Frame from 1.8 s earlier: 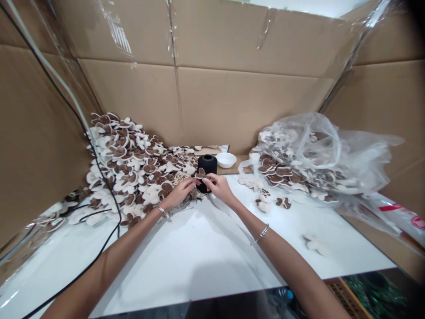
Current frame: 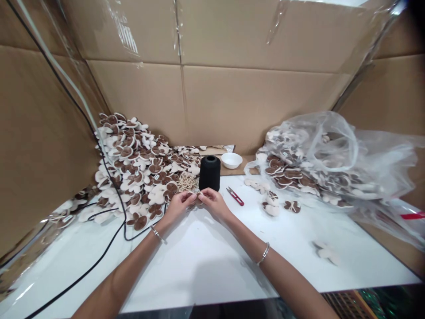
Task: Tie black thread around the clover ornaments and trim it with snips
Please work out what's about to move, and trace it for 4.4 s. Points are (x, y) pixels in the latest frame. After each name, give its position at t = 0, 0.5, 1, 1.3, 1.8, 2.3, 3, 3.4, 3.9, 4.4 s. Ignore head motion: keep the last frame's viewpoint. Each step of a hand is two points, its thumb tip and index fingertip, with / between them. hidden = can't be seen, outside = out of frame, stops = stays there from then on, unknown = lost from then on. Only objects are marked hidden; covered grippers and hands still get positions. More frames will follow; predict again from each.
red thread snips: (236, 197) (236, 197) (236, 197) (236, 197) (236, 197) (231, 193) (213, 204) (202, 203) stops
left hand: (197, 196)/(196, 200) (195, 193)/(196, 198) (196, 195)/(195, 198) (195, 196)/(195, 196) (194, 198)/(191, 199) (197, 205)/(196, 202) (195, 208)/(199, 206) (193, 208)/(200, 207) (193, 208)/(199, 208) (195, 209)/(202, 206)
right hand: (200, 196)/(200, 196) (199, 197)/(198, 195) (202, 197)/(199, 199) (201, 188)/(195, 185) (194, 188)/(199, 194) (233, 195)/(231, 189) (215, 201)/(217, 208) (202, 197)/(205, 209) stops

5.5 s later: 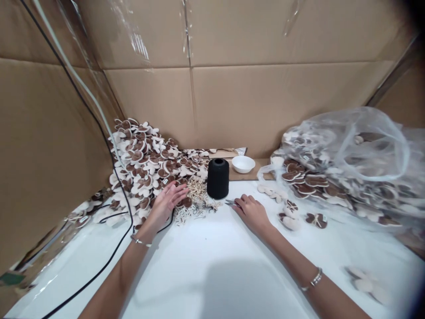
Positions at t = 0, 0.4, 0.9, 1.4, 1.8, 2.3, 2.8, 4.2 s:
brown and white clover ornament: (290, 222) (290, 222) (290, 222) (292, 221) (270, 203) (221, 223) (217, 217) (219, 216)
left hand: (177, 186)/(179, 181) (196, 202)/(198, 206) (196, 204)/(179, 212) (197, 205)/(182, 213) (201, 208)/(188, 217) (219, 228)/(217, 219) (217, 226)/(215, 225) (217, 225)/(217, 226)
right hand: (234, 205)/(236, 204) (247, 203)/(238, 201) (282, 192)/(277, 197) (288, 214)/(289, 210) (268, 201)/(263, 199) (223, 221)/(223, 216) (223, 217)/(225, 215) (219, 219)/(224, 210)

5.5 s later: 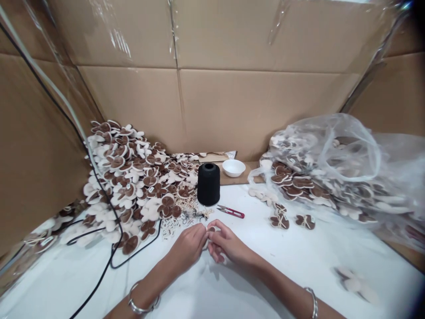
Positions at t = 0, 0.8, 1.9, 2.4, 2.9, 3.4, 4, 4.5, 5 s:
red thread snips: (232, 212) (232, 212) (232, 212) (232, 212) (232, 212) (231, 210) (233, 215) (228, 222) (227, 222)
brown and white clover ornament: (209, 234) (203, 243) (214, 222) (212, 228) (215, 230) (210, 225) (208, 220) stops
left hand: (205, 234)/(205, 244) (180, 203)/(176, 213) (185, 209)/(190, 201) (201, 226)/(206, 221) (211, 232)/(211, 234) (208, 228)/(205, 228) (206, 221)/(202, 222) (208, 225)/(206, 225) (208, 226)/(204, 225)
right hand: (207, 231)/(208, 232) (210, 239)/(213, 239) (220, 222)/(214, 217) (219, 228)/(213, 221) (219, 219)/(216, 220) (242, 220)/(235, 212) (224, 219)/(229, 221) (218, 226)/(220, 232) (216, 226)/(218, 229)

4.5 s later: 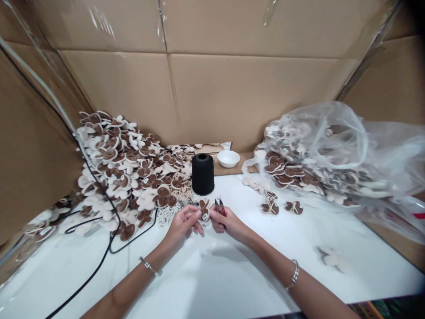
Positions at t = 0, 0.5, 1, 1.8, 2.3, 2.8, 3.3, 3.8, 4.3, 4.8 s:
red thread snips: (220, 209) (219, 209) (218, 208) (211, 214) (208, 220) stops
left hand: (201, 212)/(199, 213) (202, 213)/(198, 213) (206, 220)/(206, 207) (197, 217)/(196, 214) (199, 218)/(199, 215) (197, 219)/(198, 216) (198, 219)/(199, 218) (201, 217)/(199, 218) stops
right hand: (210, 212)/(213, 218) (209, 213)/(211, 215) (210, 213)/(211, 217) (211, 207)/(214, 224) (208, 212)/(213, 228) stops

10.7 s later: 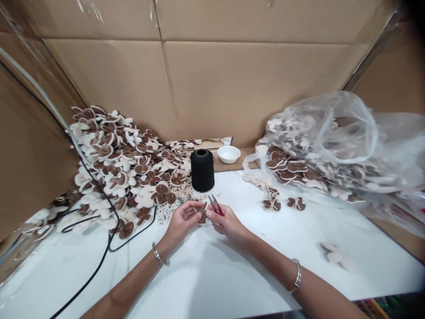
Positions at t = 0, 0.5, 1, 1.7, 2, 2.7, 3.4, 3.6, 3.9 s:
red thread snips: (216, 206) (219, 205) (218, 200) (223, 199) stops
brown and white clover ornament: (202, 214) (203, 211) (199, 211) (202, 211) (204, 212) (204, 219) (211, 227) (208, 231) (207, 229)
left hand: (202, 213)/(202, 206) (202, 209)/(201, 204) (199, 207)/(191, 208) (201, 210)/(195, 209) (202, 211)/(200, 209) (201, 217)/(204, 223) (206, 213)/(202, 225) (206, 216)/(201, 227) (204, 212)/(200, 224)
right hand: (208, 211)/(210, 214) (211, 206)/(212, 209) (220, 204)/(219, 200) (212, 207)/(214, 216) (206, 213)/(211, 218) (205, 219)/(212, 223) (207, 215)/(214, 221) (205, 217)/(211, 224) (205, 216)/(210, 223)

